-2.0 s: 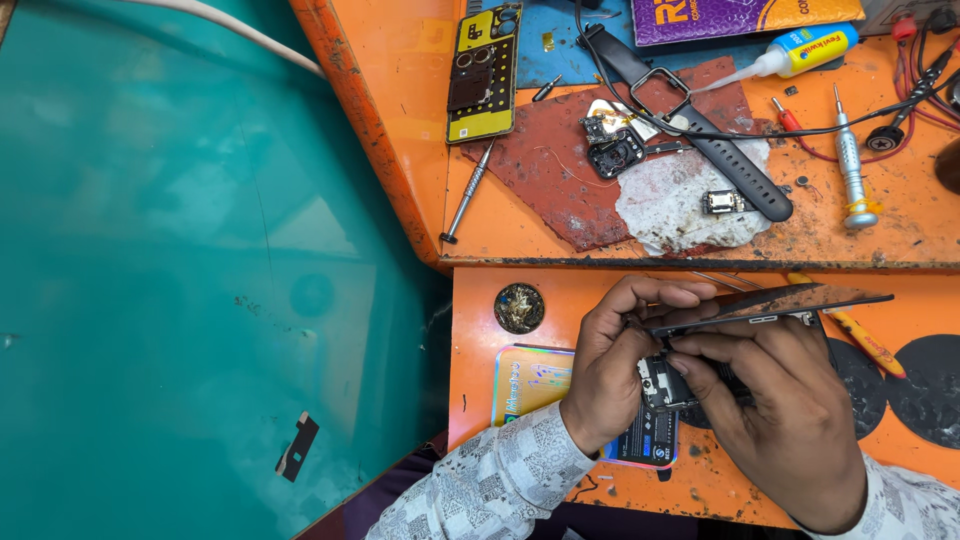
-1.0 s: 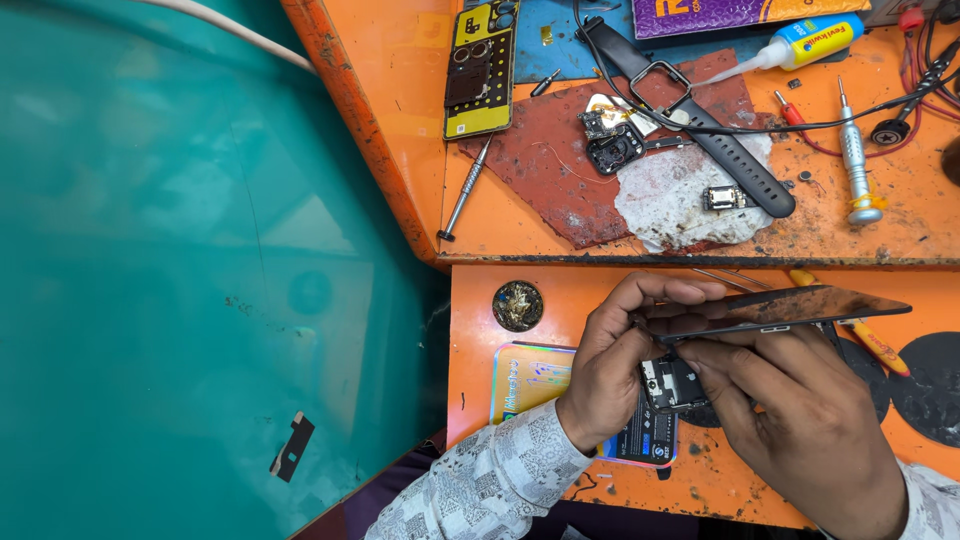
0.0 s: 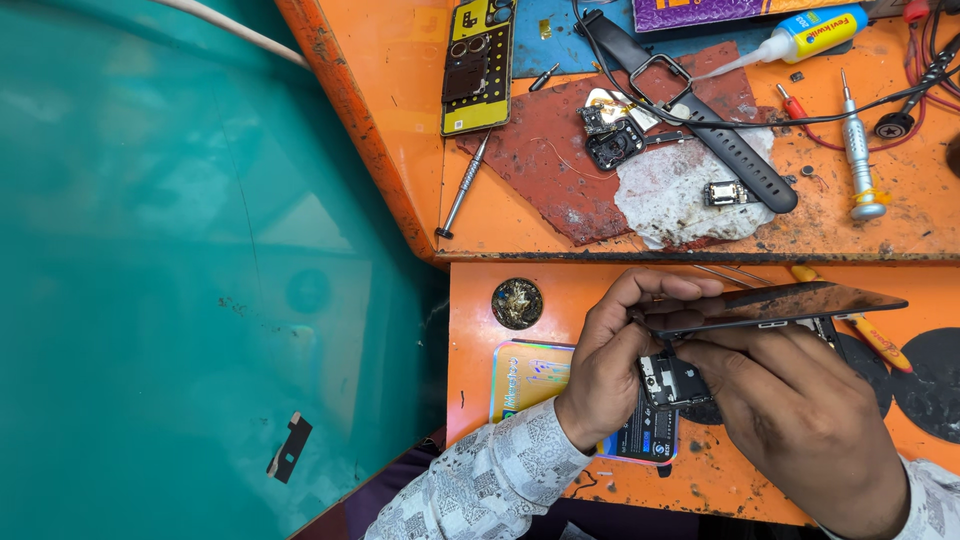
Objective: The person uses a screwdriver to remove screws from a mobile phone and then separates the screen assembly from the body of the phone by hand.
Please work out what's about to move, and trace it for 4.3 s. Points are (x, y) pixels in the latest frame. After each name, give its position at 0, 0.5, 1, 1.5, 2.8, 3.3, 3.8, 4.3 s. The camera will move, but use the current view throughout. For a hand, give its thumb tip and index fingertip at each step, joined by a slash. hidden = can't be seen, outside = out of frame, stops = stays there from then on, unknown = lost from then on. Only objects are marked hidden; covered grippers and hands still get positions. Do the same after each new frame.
black phone screen assembly: (771, 307) (775, 309) (776, 308) (780, 305) (783, 309) (783, 313) (788, 316) (795, 318)
left hand: (651, 346)/(689, 292) (651, 345)/(692, 290) (657, 355)/(693, 289) (663, 350)/(692, 291) (656, 352)/(694, 299) (657, 358)/(695, 297) (664, 362)/(697, 296) (663, 367)/(702, 296)
right hand: (707, 372)/(690, 344) (709, 372)/(694, 341) (712, 376)/(692, 339) (715, 372)/(701, 331) (709, 380)/(709, 348) stops

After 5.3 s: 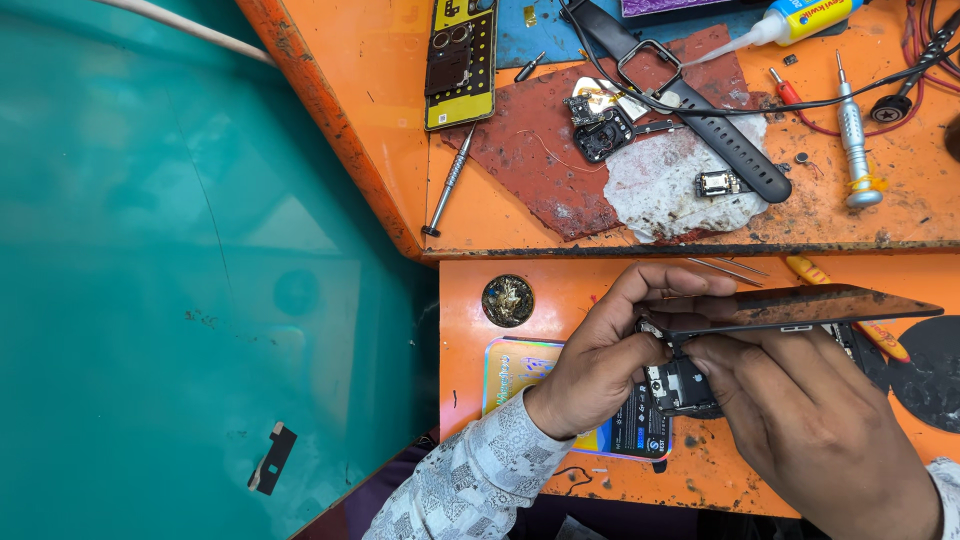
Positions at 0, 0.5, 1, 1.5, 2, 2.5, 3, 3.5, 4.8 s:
black phone screen assembly: (790, 309) (793, 310) (797, 315) (800, 316) (769, 314) (761, 302) (766, 309) (761, 309) (769, 330)
left hand: (653, 363)/(697, 293) (655, 360)/(697, 293) (662, 359)/(698, 296) (659, 360)/(700, 293) (668, 323)/(683, 276) (644, 335)/(672, 270) (646, 333)/(659, 293) (643, 335)/(656, 288) (639, 341)/(654, 308)
right hand: (710, 379)/(707, 348) (707, 378)/(716, 351) (710, 381)/(711, 348) (717, 384)/(718, 354) (675, 430)/(695, 347) (689, 398)/(683, 335) (688, 396)/(698, 346) (681, 402)/(681, 349) (681, 391)/(695, 359)

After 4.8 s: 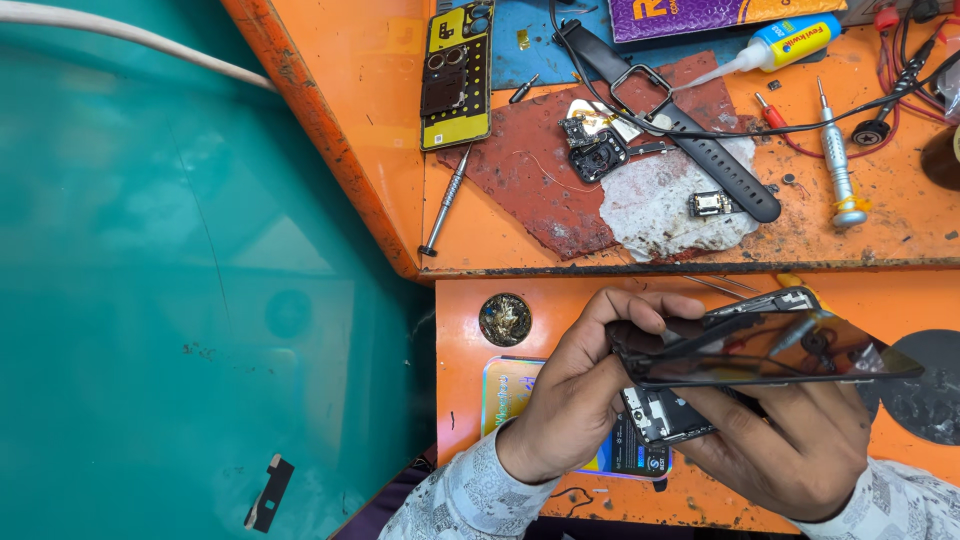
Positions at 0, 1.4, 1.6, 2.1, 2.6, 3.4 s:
black phone screen assembly: (763, 349) (753, 336) (746, 329) (721, 340) (705, 351) (619, 380)
open phone body with battery: (684, 407) (686, 391) (729, 378) (705, 378) (688, 388) (611, 418)
left hand: (638, 361)/(653, 328) (632, 332)/(639, 314) (623, 336)/(635, 311) (613, 345)/(633, 305) (613, 320)/(636, 300) (524, 385)/(548, 353)
right hand: (678, 410)/(692, 378) (666, 435)/(711, 397) (751, 494)/(816, 416) (800, 421)/(731, 318) (740, 396)/(699, 339) (667, 392)/(632, 353)

